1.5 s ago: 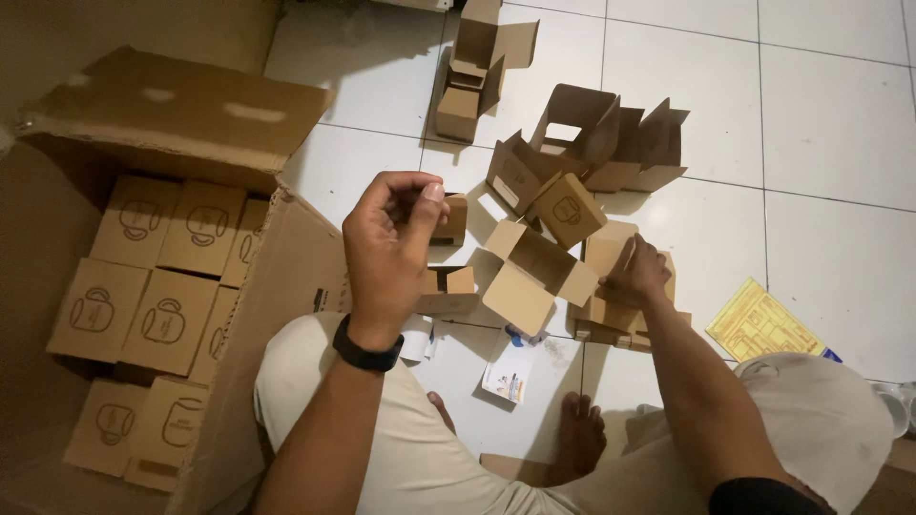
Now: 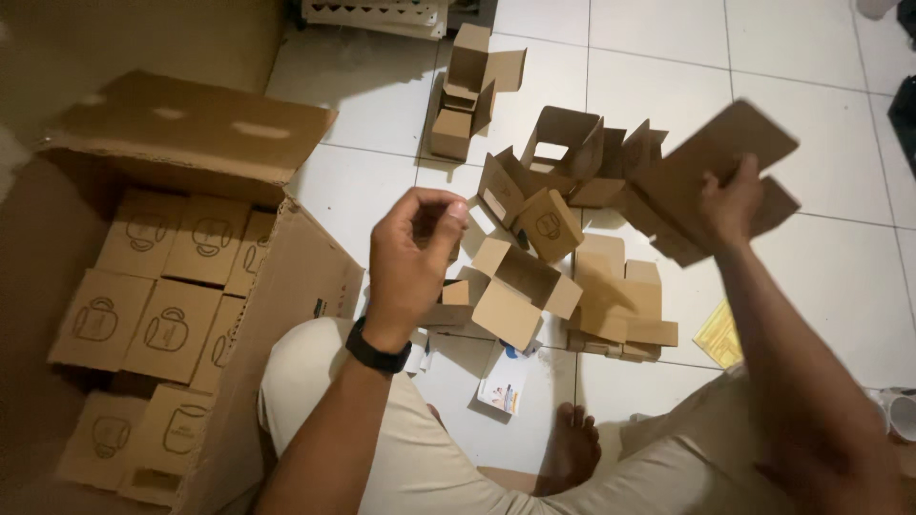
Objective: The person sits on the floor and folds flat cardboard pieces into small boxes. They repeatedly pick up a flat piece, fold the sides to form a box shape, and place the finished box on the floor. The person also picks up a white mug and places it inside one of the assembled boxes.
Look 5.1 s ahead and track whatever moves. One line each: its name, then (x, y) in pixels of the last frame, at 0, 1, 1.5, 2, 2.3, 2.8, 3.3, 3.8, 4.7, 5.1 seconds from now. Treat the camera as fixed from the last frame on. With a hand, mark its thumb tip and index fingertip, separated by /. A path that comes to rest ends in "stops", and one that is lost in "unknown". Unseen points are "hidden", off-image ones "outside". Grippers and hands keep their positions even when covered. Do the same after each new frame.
brown cardboard mug box with window: (708, 183) (577, 217) (583, 254) (566, 233) (581, 261) (552, 215) (552, 226) (574, 238) (580, 257) (579, 270)
left hand: (462, 215)/(466, 216) (493, 222)/(508, 216) (578, 281)/(605, 272) (478, 202)/(529, 194) (495, 268)/(533, 195) (541, 299)/(493, 186) (558, 317)/(507, 203) (567, 334)/(565, 224) (562, 352)/(539, 259) (568, 367)/(547, 275)
right hand: (715, 177)/(730, 174) (658, 226)/(658, 161) (568, 257)/(616, 183) (621, 203)/(599, 181) (615, 215)/(582, 228) (667, 257)/(709, 207) (549, 272)/(569, 225) (566, 282)/(562, 266) (659, 350)/(721, 205) (621, 359)/(612, 266)

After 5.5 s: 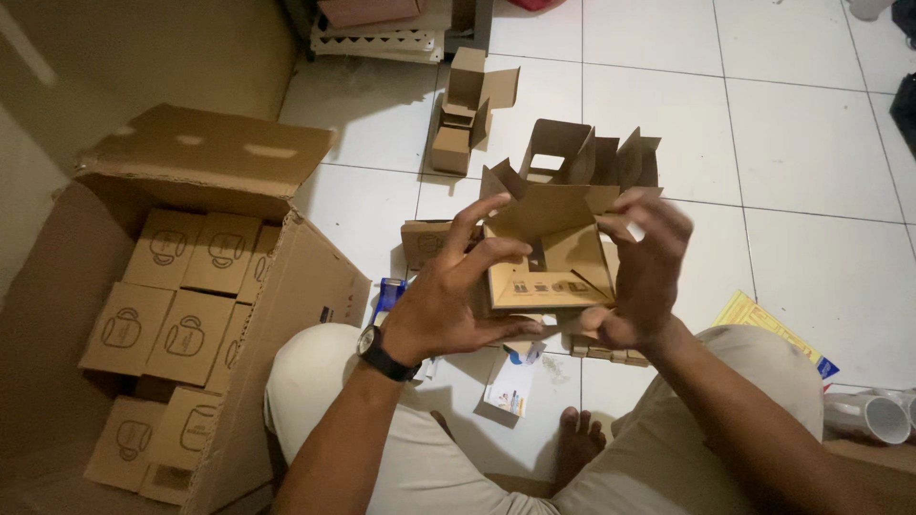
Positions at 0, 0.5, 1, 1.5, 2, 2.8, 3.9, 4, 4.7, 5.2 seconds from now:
brown cardboard mug box with window: (548, 262) (539, 298) (537, 227) (516, 243) (517, 239) (515, 241) (537, 253) stops
left hand: (540, 337)/(528, 262) (531, 362)/(545, 234) (502, 256)/(496, 232) (496, 242)/(505, 242) (524, 257)/(524, 261) (518, 251)/(513, 252) (535, 266)/(530, 253) (535, 270)/(533, 251) (540, 285)/(545, 265) (553, 280)/(541, 271)
right hand: (595, 336)/(611, 229) (636, 262)/(567, 240) (565, 264)/(595, 174) (575, 268)/(553, 212) (544, 268)/(567, 251) (534, 267)/(556, 246) (550, 259)/(558, 208) (553, 252)/(562, 203) (555, 268)/(556, 209) (543, 277)/(553, 211)

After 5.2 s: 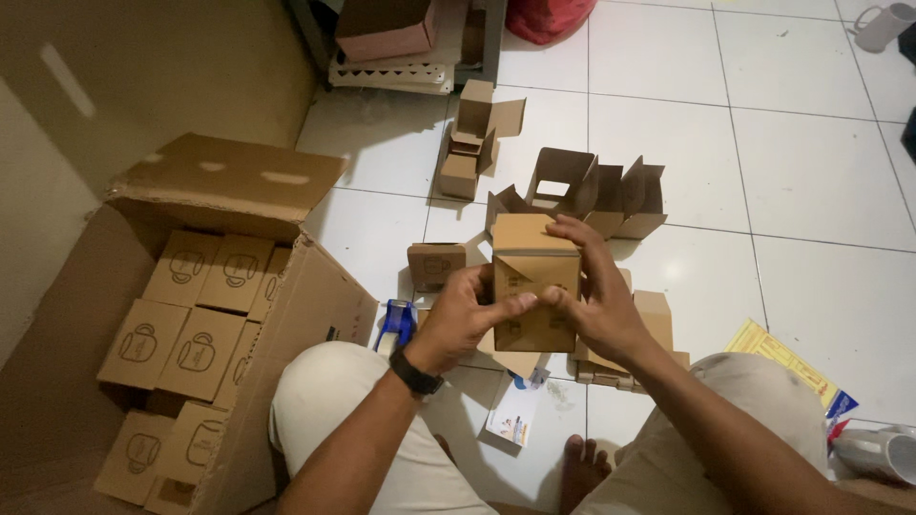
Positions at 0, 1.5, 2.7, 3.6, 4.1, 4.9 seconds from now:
brown cardboard mug box with window: (535, 282) (565, 244) (549, 279) (532, 331) (527, 304) (533, 261)
left hand: (547, 302)/(538, 293) (545, 321)/(488, 238) (544, 320)/(520, 290) (528, 309)/(528, 283) (510, 287)/(494, 231) (490, 245)/(461, 191)
right hand: (540, 299)/(552, 235) (610, 266)/(609, 210) (590, 266)/(580, 295) (559, 284)/(532, 296) (569, 299)/(551, 236) (582, 233)/(569, 194)

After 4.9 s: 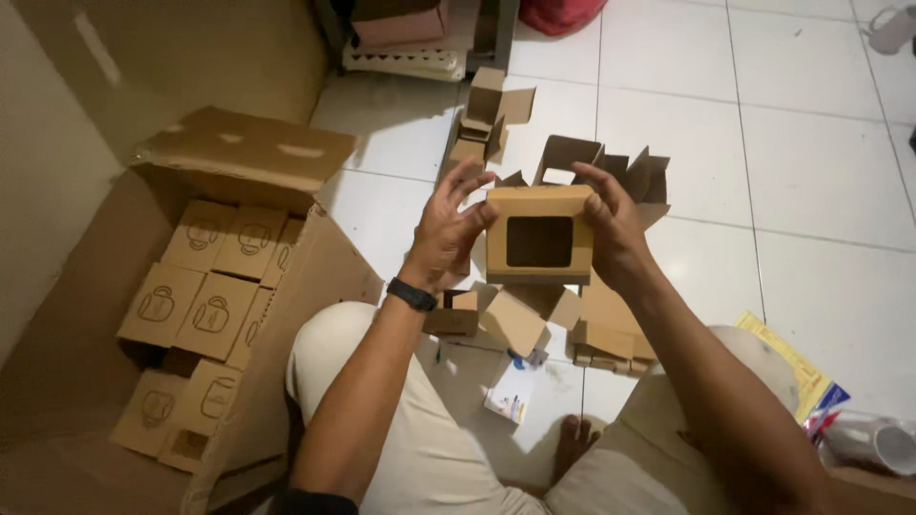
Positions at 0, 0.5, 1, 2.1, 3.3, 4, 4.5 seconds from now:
brown cardboard mug box with window: (538, 236) (534, 232) (623, 191) (590, 202) stops
brown cardboard mug box with window: (608, 318) (608, 318) (608, 318) (614, 287) (626, 167) (498, 191) (525, 211)
left hand: (498, 215)/(472, 166) (495, 210)/(466, 163) (472, 175)/(471, 155) (473, 172)/(482, 170) (500, 214)/(490, 193) (423, 186)/(436, 192) (494, 208)/(548, 217)
right hand: (587, 206)/(576, 173) (582, 204)/(569, 172) (651, 200)/(636, 157) (604, 293)/(622, 247) (686, 200)/(668, 172) (604, 200)/(623, 130) (560, 234)/(576, 156)

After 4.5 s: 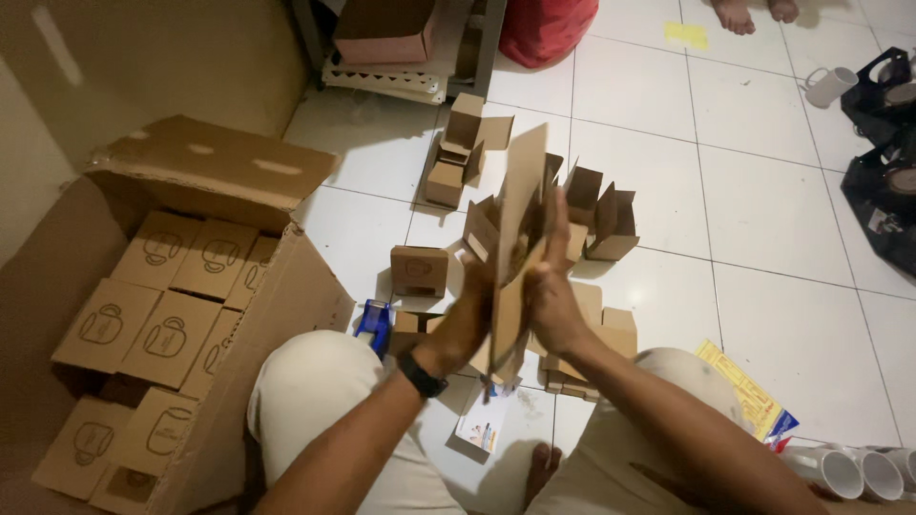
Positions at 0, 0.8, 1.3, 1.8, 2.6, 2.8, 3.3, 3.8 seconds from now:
brown cardboard mug box with window: (515, 257) (531, 258) (478, 233) (506, 254) (512, 263) (520, 268) stops
left hand: (474, 243)/(526, 251) (444, 279)/(481, 231) (473, 307)/(421, 210) (507, 339)/(462, 230) (510, 337)/(470, 236) (517, 343)/(472, 237) (522, 341)/(511, 244) (514, 338)/(497, 271)
right hand: (542, 274)/(557, 195) (575, 223)/(538, 247) (615, 268)/(616, 199) (514, 305)/(508, 279) (515, 315)/(524, 261) (517, 322)/(519, 266) (517, 316)/(502, 273) (519, 311)/(516, 299)

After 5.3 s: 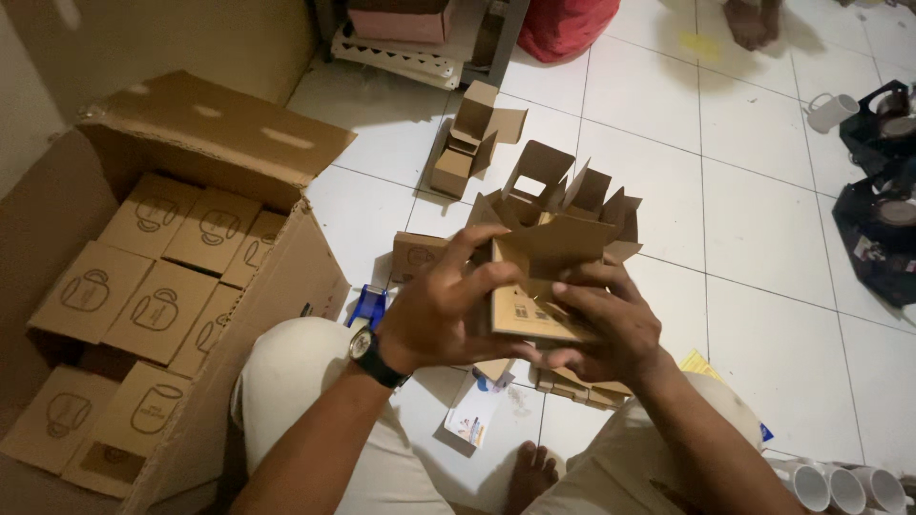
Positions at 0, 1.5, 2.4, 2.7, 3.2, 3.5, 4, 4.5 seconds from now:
brown cardboard mug box with window: (551, 279) (556, 256) (497, 249) (502, 252) (520, 264) (530, 257) (532, 260) (531, 252)
left hand: (531, 365)/(520, 291) (545, 289)/(533, 257) (525, 280)/(517, 252) (516, 281)/(510, 252) (517, 279)/(517, 260) (508, 270)/(514, 247) (505, 263)/(518, 235) (516, 281)/(519, 246)
right hand: (549, 377)/(563, 297) (561, 272)/(571, 244) (541, 256)/(565, 197) (551, 258)/(570, 188) (538, 260)/(546, 214) (548, 259)/(568, 191) (550, 268)/(555, 206) (540, 286)/(563, 197)

